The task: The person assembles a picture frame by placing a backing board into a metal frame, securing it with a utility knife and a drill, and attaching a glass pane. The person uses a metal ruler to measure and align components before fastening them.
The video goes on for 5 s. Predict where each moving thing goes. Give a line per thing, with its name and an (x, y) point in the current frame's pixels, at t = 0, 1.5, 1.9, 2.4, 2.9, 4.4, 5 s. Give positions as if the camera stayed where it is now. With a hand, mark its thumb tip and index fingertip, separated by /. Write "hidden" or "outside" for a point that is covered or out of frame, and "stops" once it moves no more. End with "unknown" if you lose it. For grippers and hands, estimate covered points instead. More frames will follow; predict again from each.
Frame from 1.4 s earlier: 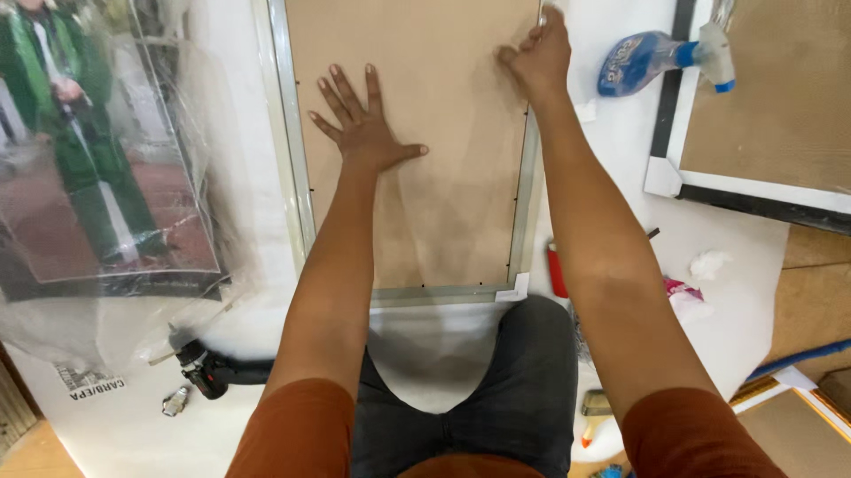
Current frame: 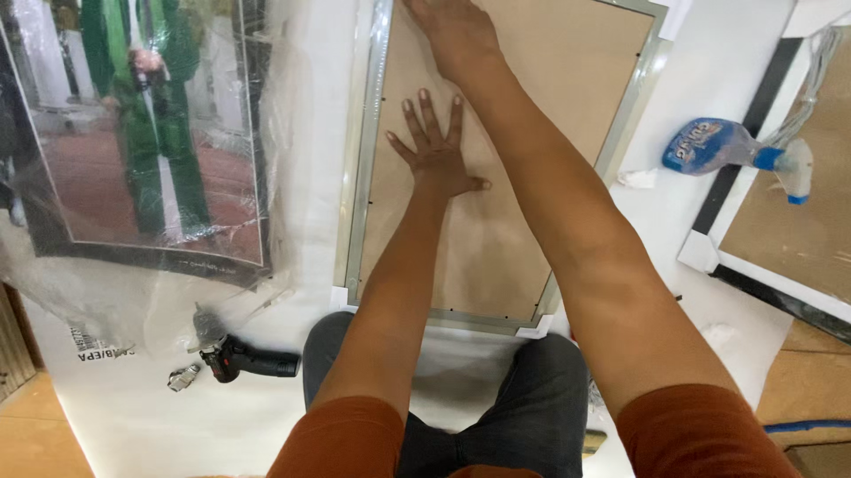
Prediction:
left hand: (489, 190)/(452, 95) (486, 192)/(454, 98) (487, 192)/(453, 101) (490, 191)/(451, 101) (461, 312)/(438, 256) (280, 361)/(261, 351) (340, 361)/(320, 341)
right hand: (451, 43)/outside (443, 68)/outside (443, 65)/outside (495, 223)/(513, 190) (488, 331)/(509, 304) (472, 355)/(481, 332) (570, 456)/(591, 437)

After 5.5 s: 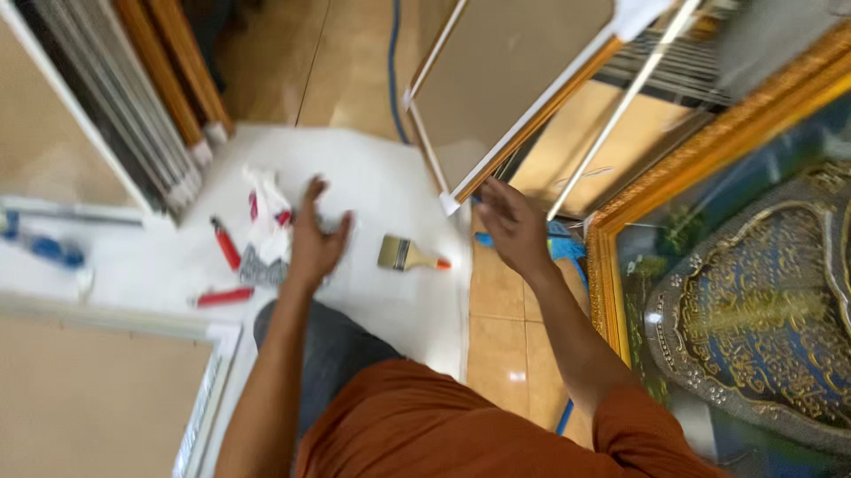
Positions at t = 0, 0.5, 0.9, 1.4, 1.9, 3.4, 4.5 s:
left hand: (348, 215)/(313, 180) (474, 109)/(448, 62) (461, 109)/(430, 69) (267, 128)/(208, 88) unknown
right hand: (480, 206)/(488, 177) (609, 42)/(611, 32) outside (383, 86)/(383, 32) unknown

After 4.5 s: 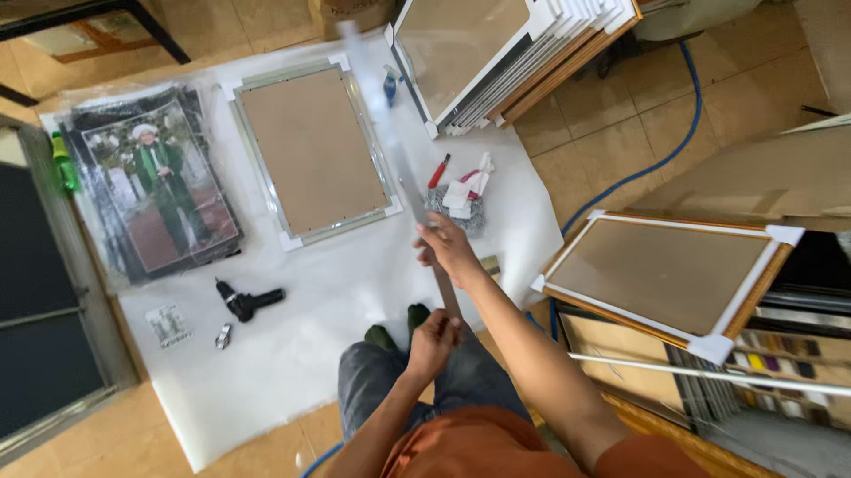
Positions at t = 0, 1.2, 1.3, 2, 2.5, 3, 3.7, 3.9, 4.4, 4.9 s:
long steel ruler: (403, 177) (528, 131) (549, 112) (618, 66) (614, 77) (584, 118) (551, 164) (548, 167) (558, 145) (551, 127)
bunch of black, white and silver picture frames: (459, 46) (459, 46) (459, 46) (494, 34) (482, 46) (478, 29) (485, 49) (483, 53) (493, 75) (484, 75)
left hand: (455, 320)/(455, 322) (444, 111)/(424, 93) (470, 83)/(450, 64) (598, 29)/outside (579, 37)/(566, 12) (560, 49)/(551, 27) (545, 56)/(547, 35) (540, 61)/(541, 43) (546, 86)/(533, 57) (533, 91)/(521, 60)
right hand: (419, 229)/(419, 217) (526, 133)/(526, 124) (537, 121)/(539, 113) (573, 81)/(576, 74) (575, 88)/(578, 85) (587, 114)/(573, 111) (559, 186)/(562, 185) (558, 187)/(559, 185) (561, 150)/(558, 143) (537, 147)/(538, 135)

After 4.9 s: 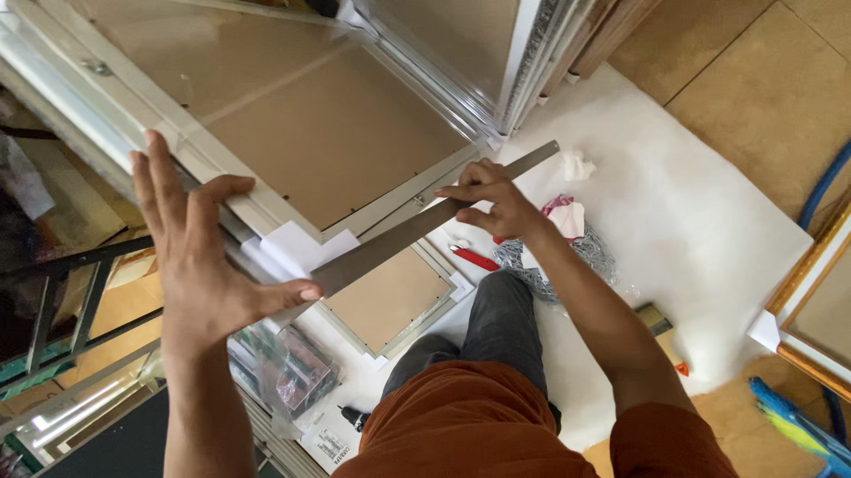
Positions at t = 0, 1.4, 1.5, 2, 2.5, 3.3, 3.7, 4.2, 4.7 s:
long steel ruler: (441, 212) (416, 207) (411, 209) (422, 217) (425, 205) (491, 194) (553, 188) (527, 193) (446, 214)
bunch of black, white and silver picture frames: (279, 113) (305, 104) (302, 103) (301, 108) (305, 109) (301, 114) (296, 123) (294, 144) (317, 130)
left hand: (312, 279)/(245, 184) (276, 248)/(234, 183) (275, 239)/(232, 183) (244, 241)/(223, 184) (287, 267)/(228, 184) (294, 272)/(233, 196) (310, 270)/(241, 196) (309, 287)/(243, 212) (301, 298)/(247, 218)
right hand: (453, 225)/(440, 194) (437, 196)/(433, 190) (428, 198)/(427, 191) (441, 209)/(440, 204) (434, 205)/(437, 202) (495, 209)/(499, 196) (534, 208)/(552, 184) (517, 204)/(512, 196) (449, 231)/(441, 223)

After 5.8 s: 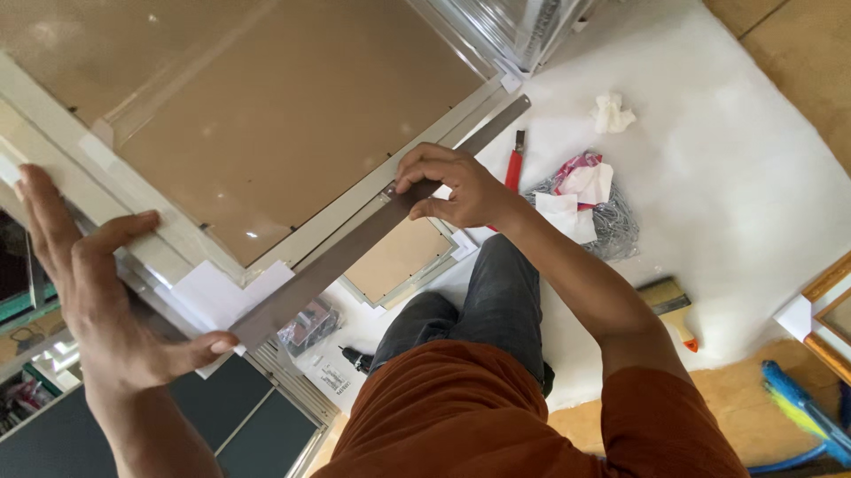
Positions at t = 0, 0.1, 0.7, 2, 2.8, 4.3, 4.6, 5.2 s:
long steel ruler: (406, 202) (404, 199) (427, 195) (503, 213) (256, 411) (282, 422) (270, 416) (178, 408)
bunch of black, white and silver picture frames: (253, 106) (252, 100) (287, 77) outside outside stops
left hand: (222, 331)/(145, 222) (225, 322)/(147, 213) (268, 300)/(189, 184) outside (273, 407)/(272, 388) (289, 414)/(294, 407) (271, 400)/(274, 385) (133, 380)/(138, 382)
right hand: (407, 223)/(400, 193) (408, 220)/(402, 190) (434, 211)/(424, 180) (476, 281)/(489, 240) (257, 423)/(228, 434) (283, 436)/(259, 435) (275, 439)/(239, 435) (424, 161)/(427, 154)

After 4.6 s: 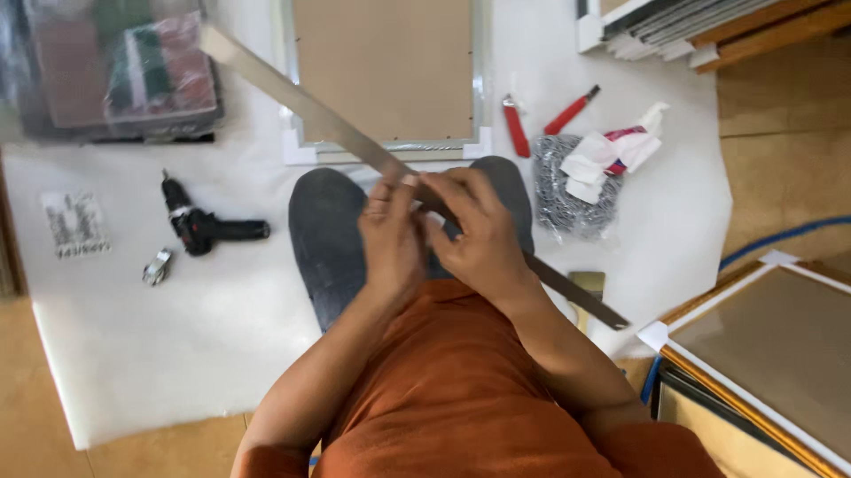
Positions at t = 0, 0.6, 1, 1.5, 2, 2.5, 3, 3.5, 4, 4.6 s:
long steel ruler: (419, 190) (181, 72) (269, 61) (274, 24) (456, 22) (465, 14) (471, 8) stops
red utility knife: (515, 127) (515, 127) (500, 128) (500, 63) (492, 72) (492, 87) (525, 23) outside stops
left hand: (405, 179)/(407, 169) outside (273, 36)/(275, 38) outside outside outside outside outside stops
right hand: (426, 217)/(430, 171) (564, 136)/(563, 136) (495, 156)/(509, 147) (505, 95)/(509, 96) (476, 95)/(473, 98) (468, 102)/(470, 98) (505, 45)/(508, 41) outside outside outside

